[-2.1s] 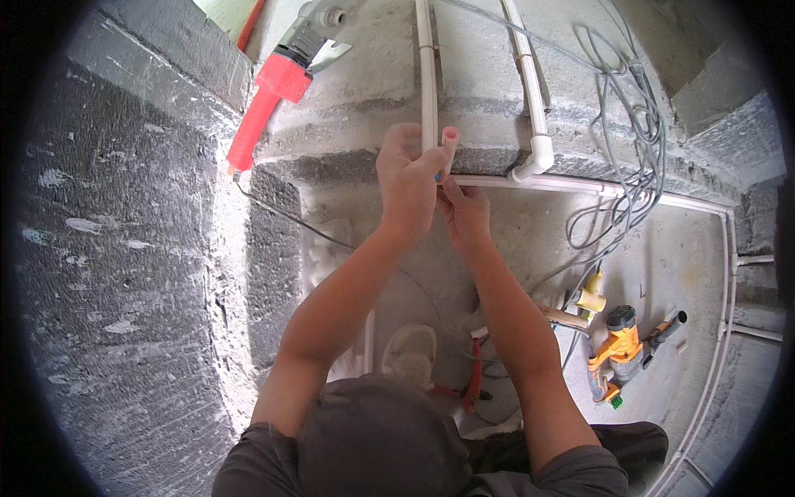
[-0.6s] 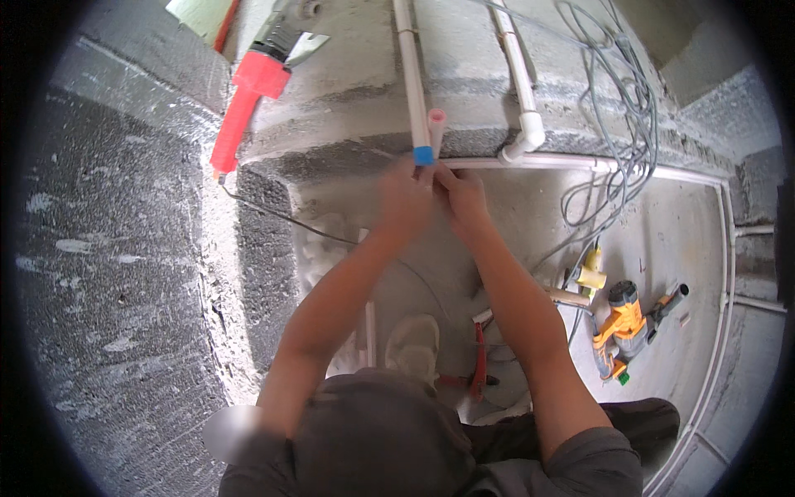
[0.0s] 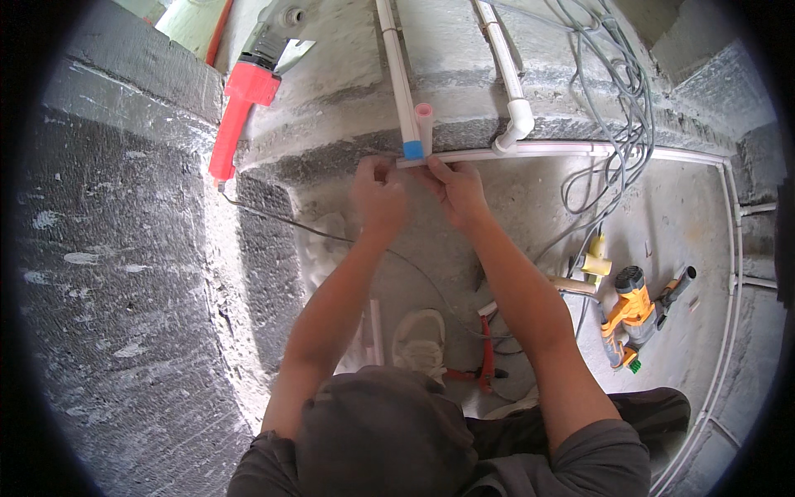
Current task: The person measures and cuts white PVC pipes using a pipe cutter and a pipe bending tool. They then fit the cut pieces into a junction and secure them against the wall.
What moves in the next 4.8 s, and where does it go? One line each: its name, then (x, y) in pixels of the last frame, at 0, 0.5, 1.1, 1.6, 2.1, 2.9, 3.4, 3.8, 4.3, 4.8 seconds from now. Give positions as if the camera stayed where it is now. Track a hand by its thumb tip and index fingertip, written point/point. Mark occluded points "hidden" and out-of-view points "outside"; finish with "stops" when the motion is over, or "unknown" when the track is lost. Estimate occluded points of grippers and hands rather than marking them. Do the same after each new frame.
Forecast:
red pipe cutter: (487, 362) (487, 362) (487, 362) (487, 362) (487, 362) (487, 362) (487, 362) (487, 362) (476, 356) (511, 336)
long white pipe with red stripe: (571, 150) (576, 151) (576, 153) (580, 152) (575, 154) (578, 150) (579, 149) (521, 140) (530, 138) (583, 149)
left hand: (393, 170)/(389, 161) (370, 100)/(376, 80) (416, 174)/(393, 165) (424, 165)/(410, 158) (424, 161)/(407, 158) (419, 165)/(405, 162) (408, 163)/(398, 162) (401, 155)/(386, 156) (405, 155)/(390, 154) (416, 154)/(400, 153)
right hand: (434, 156)/(425, 151) (431, 157)/(428, 143) (436, 157)/(430, 154) (436, 157)/(428, 159) (438, 162)/(428, 161) (465, 200)/(464, 203) (605, 272)/(601, 264) (586, 383)/(584, 377) (482, 365)/(476, 356) (517, 348)/(519, 342)

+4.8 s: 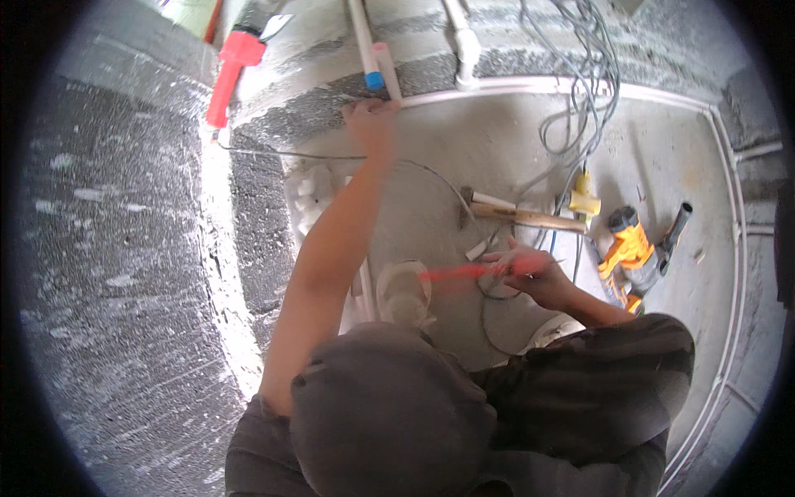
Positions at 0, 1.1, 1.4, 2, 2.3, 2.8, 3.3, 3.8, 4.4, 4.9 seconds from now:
red pipe cutter: (497, 267) (459, 189) (414, 170) (424, 211) (425, 215) (424, 213) (422, 212) (420, 210) (413, 173) (417, 183)
long white pipe with red stripe: (553, 87) (533, 87) (542, 85) (523, 71) (504, 69) (484, 68) (486, 68) (489, 69) (517, 82) (523, 96)
left hand: (394, 106)/(379, 106) (398, 112)/(384, 113) (400, 116)/(387, 116) (405, 115)/(385, 113) (411, 116)/(388, 112) (409, 115)/(386, 109) (409, 115)/(385, 111) (408, 115)/(386, 112) (390, 128)/(381, 120) (400, 137)/(399, 131)
right hand: (507, 283)/(507, 275) (448, 210)/(463, 199) (406, 190)/(416, 178) (400, 173)/(415, 161) (413, 179)/(417, 179) (410, 178)/(419, 173) (408, 177)/(422, 163) (405, 172)/(414, 163) (395, 191)/(413, 167) (404, 204)/(420, 176)

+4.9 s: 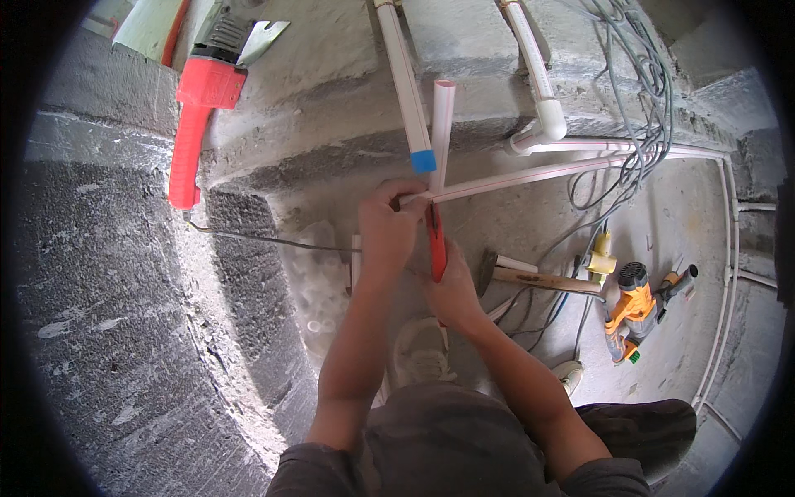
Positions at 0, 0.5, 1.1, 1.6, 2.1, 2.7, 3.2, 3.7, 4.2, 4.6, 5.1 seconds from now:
red pipe cutter: (437, 248) (441, 243) (444, 243) (446, 242) (447, 241) (445, 241) (444, 240) (444, 240) (435, 228) stops
left hand: (422, 198)/(420, 188) (413, 200)/(417, 190) (412, 195)/(418, 186) (415, 194)/(416, 187) (417, 198)/(412, 186) (412, 201)/(414, 185) (410, 200)/(414, 185) (412, 198)/(414, 184) (406, 185)/(409, 175) stops
right hand: (421, 271)/(438, 236) (427, 273)/(434, 225) (435, 276)/(440, 219) (432, 274)/(436, 227) (436, 277)/(440, 217) (436, 274)/(437, 218) (438, 272)/(440, 216) (434, 270)/(437, 223) (422, 242)/(431, 216) (428, 253)/(434, 208) (419, 249)/(435, 207)

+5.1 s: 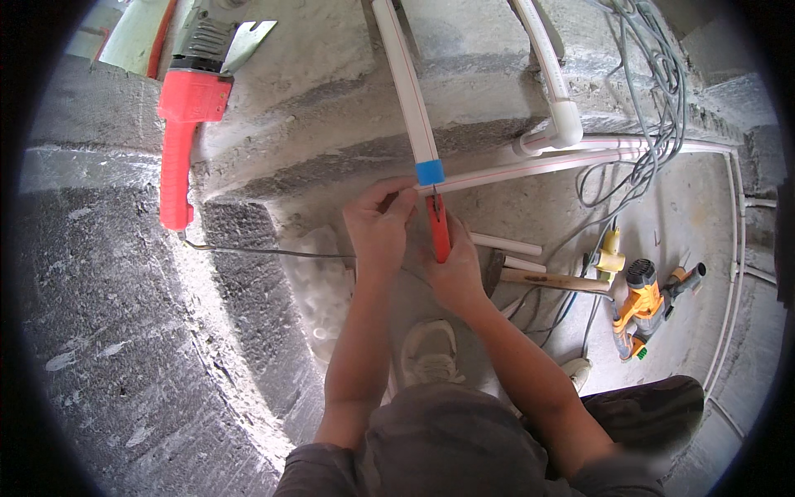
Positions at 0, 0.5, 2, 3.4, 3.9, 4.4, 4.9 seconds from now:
red pipe cutter: (439, 235) (438, 227) (424, 242) (466, 196) (447, 214) (459, 221) (581, 364)
short white pipe piece: (506, 244) (506, 244) (506, 244) (367, 201) (363, 234) (374, 218) (340, 287)
long white pipe with red stripe: (584, 158) (586, 156) (611, 148) stops
tiny white pipe offcut: hidden hidden (371, 208) (472, 270) (472, 270) (472, 270) hidden
left hand: (407, 192)/(411, 183) (408, 187)/(412, 178) (369, 200)/(364, 190) (351, 204)/(353, 185) (350, 227)/(348, 205) (358, 187)/(359, 191) (392, 287)/(374, 266)
right hand: (425, 253)/(439, 209) (430, 247)/(432, 217) (419, 266)/(427, 267) (435, 195)/(438, 197) (422, 236)/(427, 235) (458, 253)/(467, 233) (574, 404)/(592, 373)

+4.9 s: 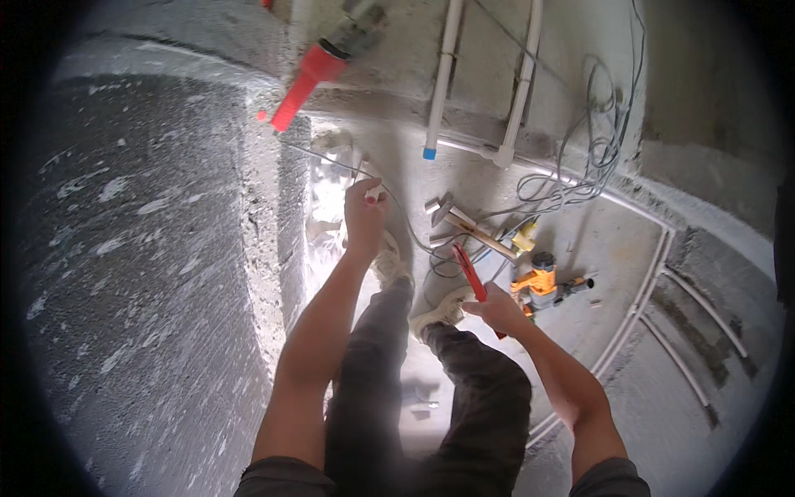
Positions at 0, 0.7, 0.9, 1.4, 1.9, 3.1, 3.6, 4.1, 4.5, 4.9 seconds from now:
red pipe cutter: (476, 285) (543, 221) (549, 218) (547, 187) (524, 166) (497, 153) (491, 151) (495, 150) (502, 156) (503, 153)
short white pipe piece: (371, 189) (399, 173) (418, 160) (434, 142) stops
left hand: (387, 197)/(380, 183) (405, 170)/(408, 167) (416, 161)/(420, 161) (434, 145)/(439, 141) stops
right hand: (465, 304)/(482, 296) (529, 256)/(550, 242) (539, 250)/(557, 232) (546, 221)/(561, 200) (525, 199)/(545, 187) (492, 182)/(514, 177) (486, 179)/(506, 173) (490, 180)/(511, 174) (498, 184)/(520, 175) (497, 183)/(520, 174)

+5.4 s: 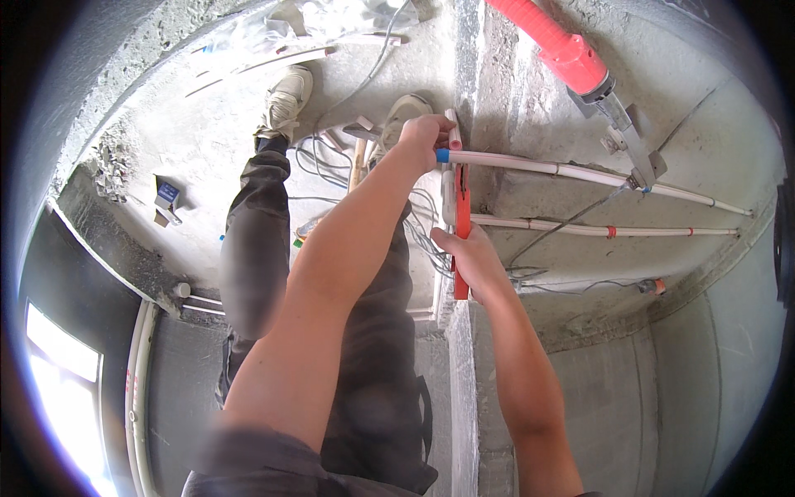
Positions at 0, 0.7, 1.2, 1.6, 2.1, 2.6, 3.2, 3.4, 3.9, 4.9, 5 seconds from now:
red pipe cutter: (463, 222) (461, 211) (463, 211) (463, 211) (460, 210) (462, 209) (464, 201) stops
short white pipe piece: (453, 129) (453, 129) (454, 129) (454, 129) (451, 129) (388, 146) (420, 140) (423, 141) (423, 139) (408, 180) (412, 227)
left hand: (448, 121)/(451, 125) (449, 122)/(450, 126) (449, 121)/(449, 126) (449, 121)/(450, 127) (447, 121)/(449, 124) (413, 165)/(409, 159) (455, 156)/(452, 149) (455, 159)/(450, 148) (456, 156)/(452, 149) (442, 189)/(436, 188) (444, 237)/(439, 229)
right hand: (435, 231)/(445, 237) (432, 216)/(445, 227) (435, 214)/(447, 225) (433, 215)/(446, 224) (433, 214)/(446, 225) (435, 212)/(443, 225) (440, 221)/(448, 217) (438, 222)/(446, 218) (438, 217)/(443, 214) (437, 212)/(443, 210) (437, 210)/(450, 210)

